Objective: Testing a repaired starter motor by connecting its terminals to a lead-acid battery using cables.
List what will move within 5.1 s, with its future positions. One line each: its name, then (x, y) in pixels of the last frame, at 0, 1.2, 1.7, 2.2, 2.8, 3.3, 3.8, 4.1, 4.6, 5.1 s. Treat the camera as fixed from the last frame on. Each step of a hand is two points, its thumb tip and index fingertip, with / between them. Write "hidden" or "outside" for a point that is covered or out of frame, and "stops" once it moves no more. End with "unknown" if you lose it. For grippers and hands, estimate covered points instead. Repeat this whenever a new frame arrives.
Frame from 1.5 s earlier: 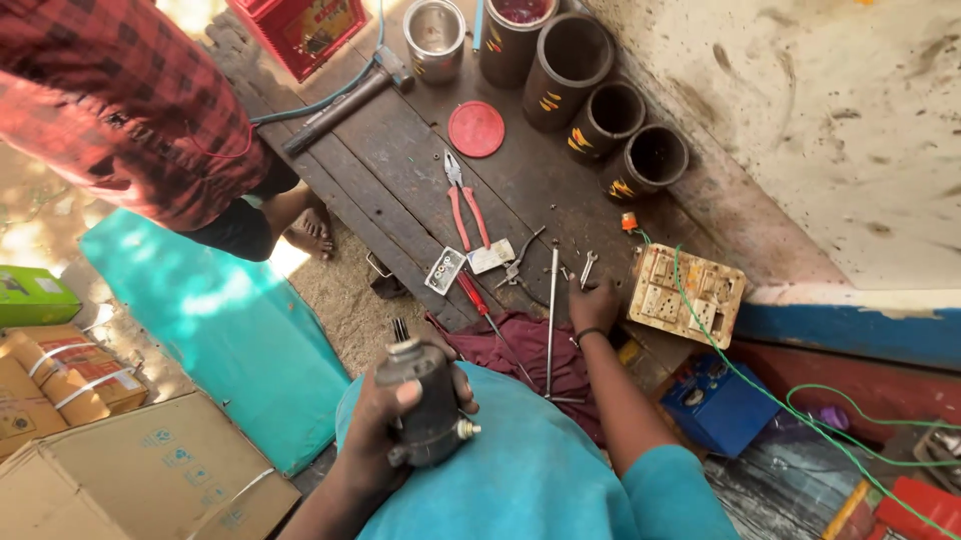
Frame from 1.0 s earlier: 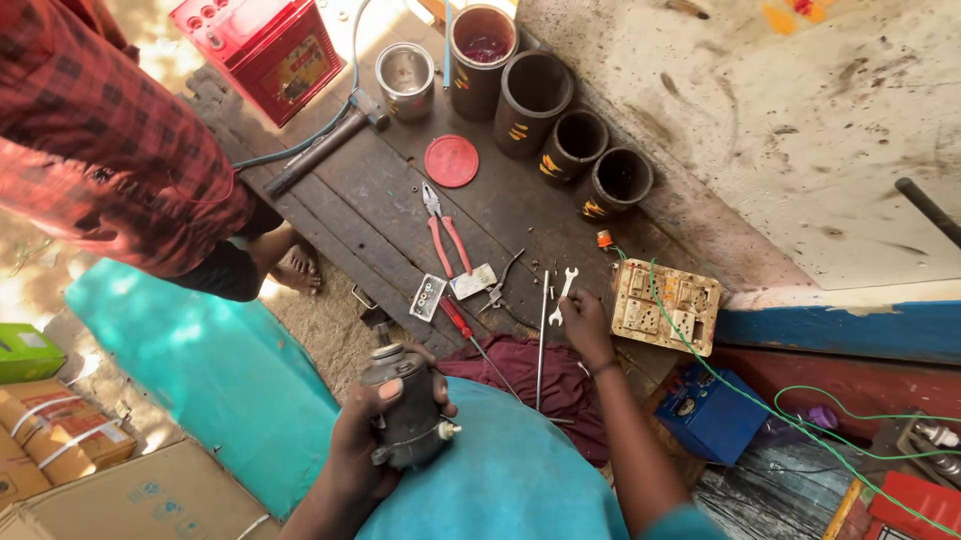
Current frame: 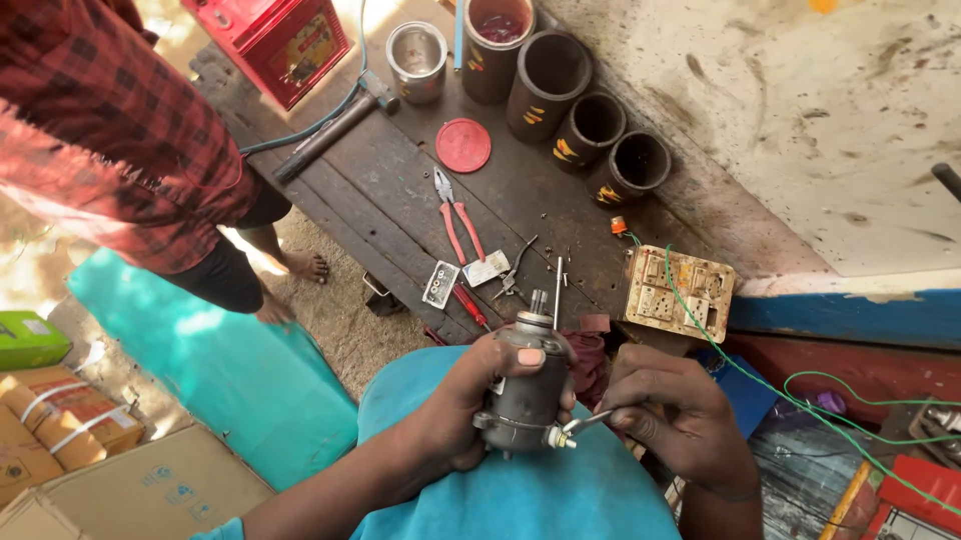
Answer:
black starter motor: (526, 388) (517, 398) (517, 397) (534, 425) (519, 458) (524, 446) (494, 408) (463, 370) (420, 313) (370, 292)
small open-ended wrench: (590, 420) (563, 411) (559, 413) (596, 339) (573, 326) stops
blue cable with red and blue leads: (333, 114) (333, 114) (333, 114) (333, 114) (333, 114) (333, 114) (333, 114) (333, 114) (333, 114) (236, 48)
left hand: (525, 350)/(566, 354) (543, 365)/(553, 374) (538, 358)/(549, 378) (541, 381)/(556, 374) (536, 446)/(506, 393) (544, 434)/(498, 395) (471, 406)/(464, 382) (446, 365)/(442, 344) (299, 249)/(304, 262) (284, 222)/(295, 217)
right hand: (610, 418)/(608, 412) (552, 434)/(574, 397) (563, 415)/(582, 414) (608, 321)/(599, 347) (569, 371)/(577, 345) (533, 524)/(539, 374) (492, 446)/(486, 363) (464, 398)/(464, 333) (412, 335)/(439, 307) (357, 317)/(396, 287)

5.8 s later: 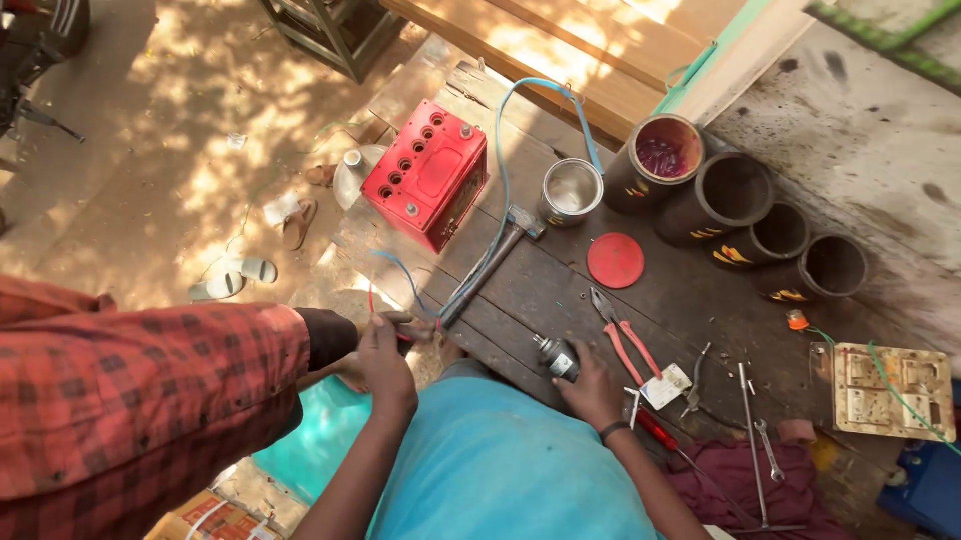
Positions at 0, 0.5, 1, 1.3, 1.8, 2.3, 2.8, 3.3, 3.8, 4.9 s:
black starter motor: (559, 359) (553, 341) (548, 324) stops
blue cable with red and blue leads: (506, 202) (488, 56) outside (433, 34) (388, 46) (376, 68) (367, 41) (425, 2) outside outside
small metal terminal sleeve: hidden hidden hidden (516, 124) (543, 240) (442, 228) (482, 226) (487, 209) (498, 141) (480, 131)
left hand: (377, 317)/(407, 319) (367, 263)/(376, 265) (374, 252)/(392, 246) (383, 240)/(392, 224) (408, 238)/(413, 231) (416, 232)/(419, 227) (405, 166)/(407, 163) (431, 157)/(437, 153) (467, 113)/(465, 108) (479, 123)/(474, 127)
right hand: (553, 381)/(569, 338) (531, 299)/(545, 281) (493, 156)/(490, 145) (505, 112)/(510, 104) (527, 235)/(535, 218) (435, 228)/(435, 207) (468, 228)/(474, 209) (479, 204)/(486, 195) (491, 137)/(500, 120) (477, 117)/(481, 111)

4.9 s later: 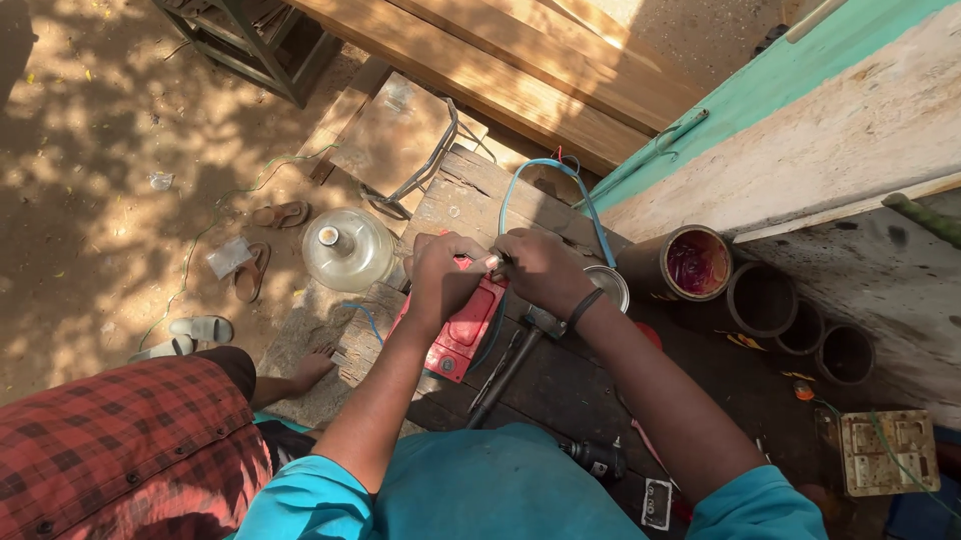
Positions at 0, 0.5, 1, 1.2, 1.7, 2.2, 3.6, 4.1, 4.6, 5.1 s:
blue cable with red and blue leads: (503, 210) (498, 203) (515, 230) (514, 238) (497, 246) (498, 245) (503, 219) (501, 225) (564, 349) (538, 436)
steel hammer: (520, 357) (520, 357) (520, 357) (530, 353) (546, 366) (560, 288) (537, 388) stops
left hand: (495, 262)/(488, 264) (488, 259)/(482, 259) (502, 266)/(492, 263) (502, 265)/(498, 265) (482, 267)/(493, 268) (467, 246)/(496, 265) (498, 265)/(496, 256) (491, 269)/(493, 270) (563, 395)/(579, 390) (507, 524)/(536, 537)
right hand: (496, 265)/(500, 258) (486, 265)/(496, 254) (523, 306)/(534, 300) (527, 344)/(536, 361) (536, 358)/(550, 359) (546, 310)/(557, 278) (548, 181)/(573, 170) (572, 207)/(580, 184) (568, 441)/(575, 403) (646, 473)/(640, 446)

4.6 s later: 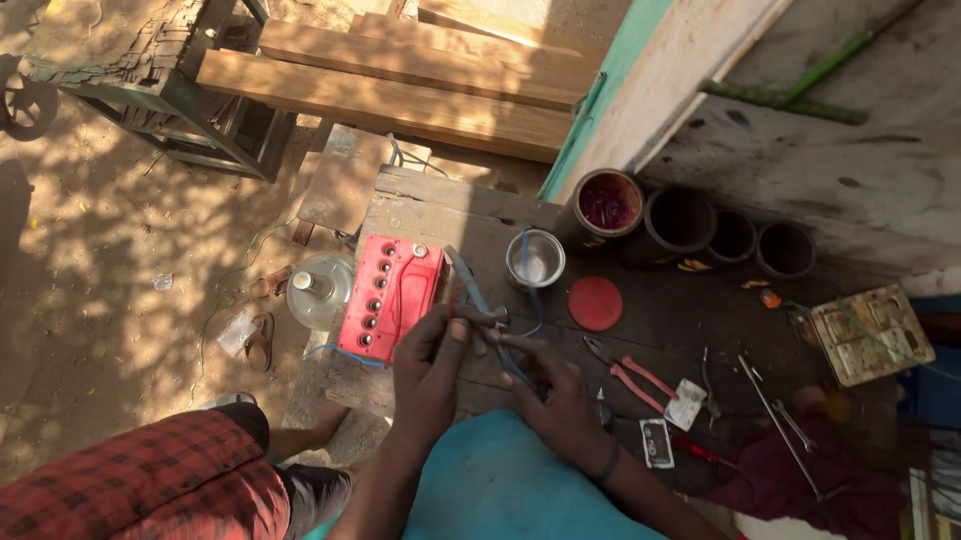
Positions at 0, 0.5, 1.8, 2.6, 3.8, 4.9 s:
black starter motor: (582, 412) (582, 412) (582, 412) (582, 412) (642, 436) (529, 432)
blue cable with red and blue leads: (473, 293) (482, 382) (517, 381) (519, 352) (518, 382) (471, 350)
left hand: (459, 322)/(483, 320) (468, 465)/(502, 474) (465, 460)/(466, 437) (412, 395)/(411, 388) (471, 537)/(466, 527) (368, 397)/(379, 396)
right hand: (508, 379)/(506, 343) (588, 394)/(581, 373) outside (554, 491)/(546, 497) (641, 441)/(626, 404) (571, 420)/(530, 370)

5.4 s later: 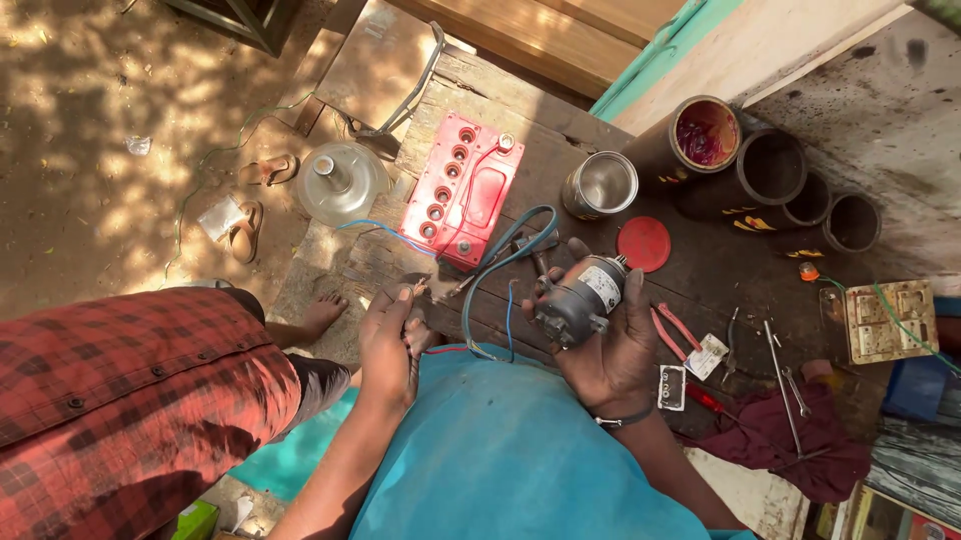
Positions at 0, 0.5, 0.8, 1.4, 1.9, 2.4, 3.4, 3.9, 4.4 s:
black starter motor: (581, 300) (556, 301) (505, 269) (487, 257) (506, 270) (483, 249) (468, 254) (466, 257) (460, 259)
blue cable with red and blue leads: (522, 251) (504, 250) (446, 319) (444, 328) (462, 329) (471, 336) (468, 307) stops
left hand: (404, 294)/(413, 291) (397, 307)/(401, 302) (403, 319)/(406, 315) (400, 313)/(405, 309) (416, 311)/(422, 311) (421, 325)/(427, 319) (477, 319)/(473, 327) (473, 317)/(471, 323) (471, 314)/(469, 320)
right hand: (649, 272)/(575, 246) (514, 309)/(536, 273) (514, 253)/(510, 222) (510, 251)/(483, 205) (492, 251)/(496, 230) (453, 256)/(460, 240) (427, 271)/(449, 241) (428, 291)/(461, 211) (417, 297)/(455, 213)

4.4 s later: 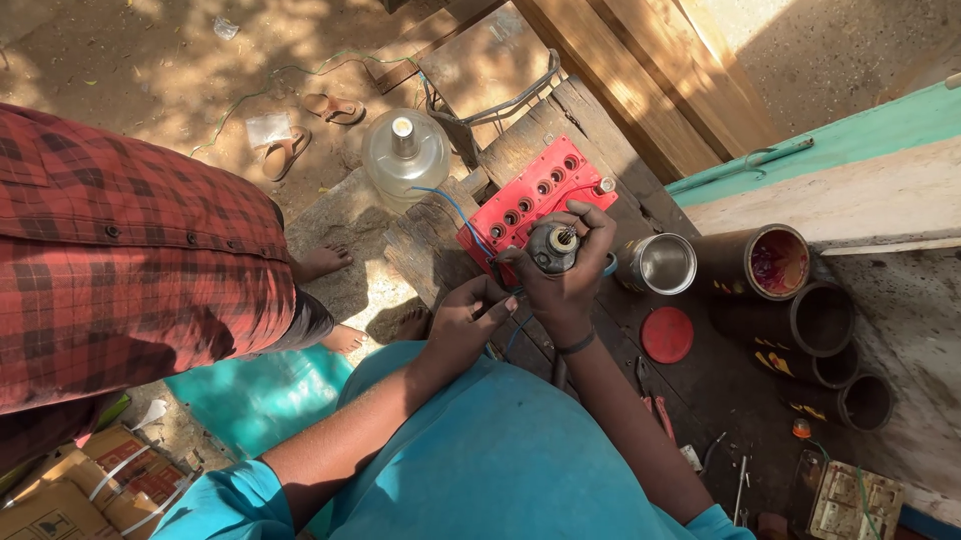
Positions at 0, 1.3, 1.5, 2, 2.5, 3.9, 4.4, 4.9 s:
right hand: (500, 256)/(571, 210) (500, 258)/(569, 208) (503, 253)/(572, 206) (493, 257)/(568, 206) (491, 258)/(564, 206) (521, 265)/(576, 198) stops

